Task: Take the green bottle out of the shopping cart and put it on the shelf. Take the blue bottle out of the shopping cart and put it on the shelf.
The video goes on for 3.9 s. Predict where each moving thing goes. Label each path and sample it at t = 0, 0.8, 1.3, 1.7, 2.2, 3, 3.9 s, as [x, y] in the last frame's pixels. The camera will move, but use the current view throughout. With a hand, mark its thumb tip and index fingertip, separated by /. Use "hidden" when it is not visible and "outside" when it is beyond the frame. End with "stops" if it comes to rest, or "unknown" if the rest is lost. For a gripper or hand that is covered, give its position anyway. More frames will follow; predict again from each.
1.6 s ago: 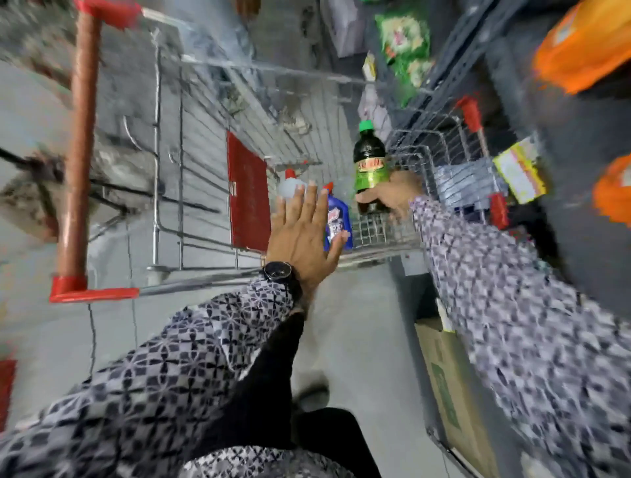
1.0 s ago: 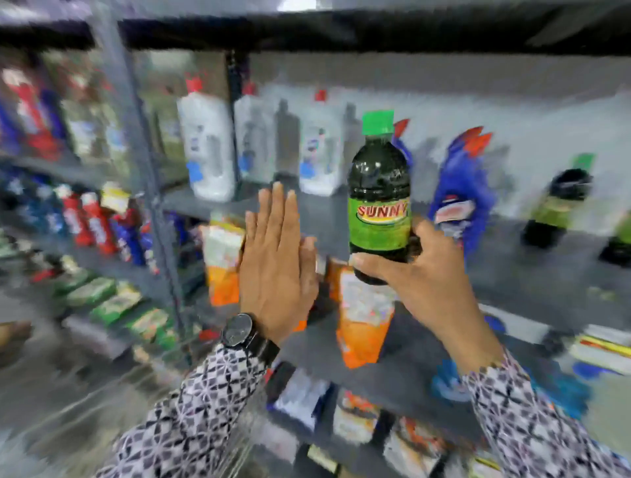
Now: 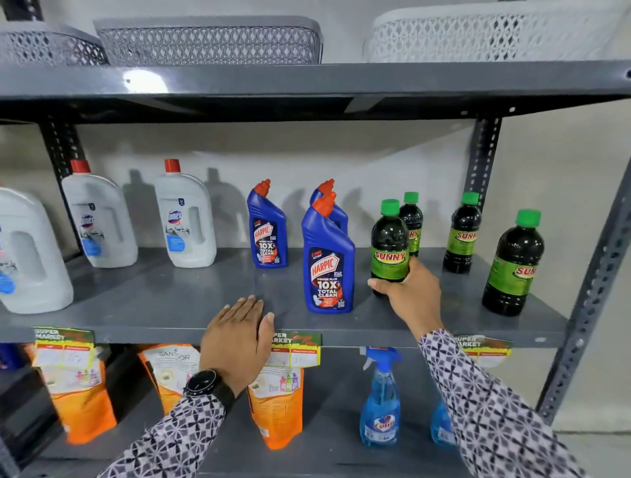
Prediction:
blue Harpic bottle with red cap: outside outside outside outside outside [208, 361] [238, 246]
left hand: [266, 315]/[258, 306] [155, 477]/[148, 435] outside outside outside [184, 428]/[184, 359] [227, 276]/[225, 251]
right hand: [368, 282]/[391, 268] [215, 451]/[203, 416] outside outside outside [225, 443]/[245, 342] [242, 288]/[257, 254]

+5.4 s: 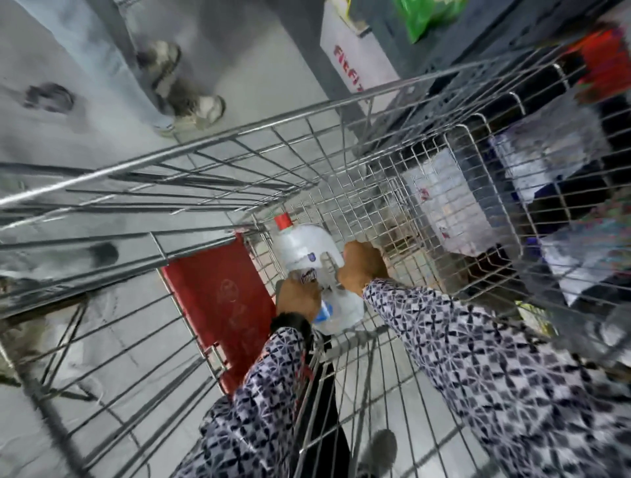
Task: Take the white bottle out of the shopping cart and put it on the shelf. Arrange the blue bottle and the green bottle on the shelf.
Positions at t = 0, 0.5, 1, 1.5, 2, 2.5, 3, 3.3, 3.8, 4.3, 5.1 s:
white Domex bottle with red cap: [315, 276] [452, 326] hidden hidden hidden hidden hidden hidden hidden hidden hidden
left hand: [307, 282]/[311, 284] [400, 294]/[415, 298] unknown
right hand: [346, 274]/[347, 262] [492, 300]/[504, 324] unknown

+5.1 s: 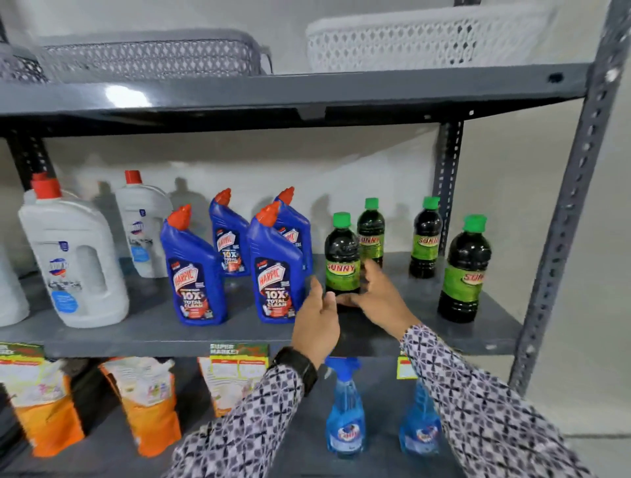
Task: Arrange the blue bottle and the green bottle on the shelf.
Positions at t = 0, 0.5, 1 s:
dark Sunny bottle with green cap and label: [342, 261] [383, 273] [381, 274]
left hand: [330, 291]/[315, 275] [376, 296]/[368, 269] [373, 302]/[366, 269]
right hand: [333, 302]/[346, 263] [386, 317]/[389, 277] [384, 324]/[386, 281]

